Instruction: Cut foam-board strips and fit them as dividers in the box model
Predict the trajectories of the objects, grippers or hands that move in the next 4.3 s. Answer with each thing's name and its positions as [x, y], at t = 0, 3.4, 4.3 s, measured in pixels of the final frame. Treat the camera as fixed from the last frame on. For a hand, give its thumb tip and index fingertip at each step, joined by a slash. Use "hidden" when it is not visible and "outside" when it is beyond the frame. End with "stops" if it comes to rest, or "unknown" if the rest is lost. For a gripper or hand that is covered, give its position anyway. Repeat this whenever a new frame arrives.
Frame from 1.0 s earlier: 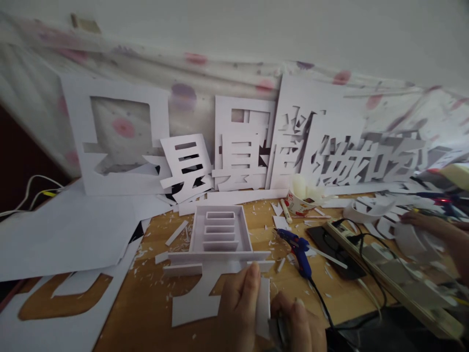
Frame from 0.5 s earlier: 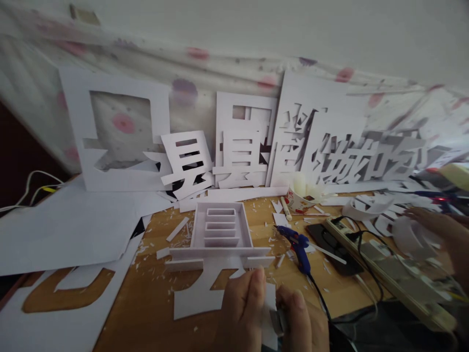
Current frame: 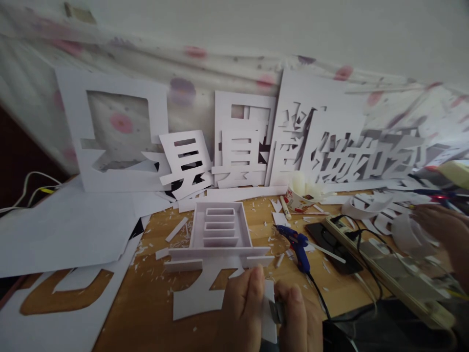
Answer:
small white foam-board piece: [268, 312] [263, 280] [268, 297]
yellow and black utility knife: [278, 313] [309, 317] [297, 302]
left hand: [258, 265]/[267, 288] [251, 262]/[250, 263] [256, 274]/[259, 277]
right hand: [293, 286]/[272, 318] [287, 300]/[281, 321] [293, 320]/[284, 312]

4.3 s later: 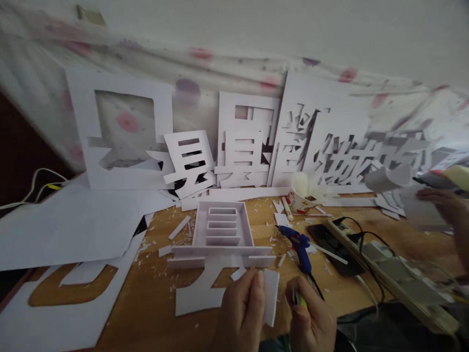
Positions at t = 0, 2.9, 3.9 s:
yellow and black utility knife: [299, 301] [326, 306] [282, 319]
right hand: [295, 317]/[286, 310] [300, 291]/[278, 280] [270, 306]/[270, 316]

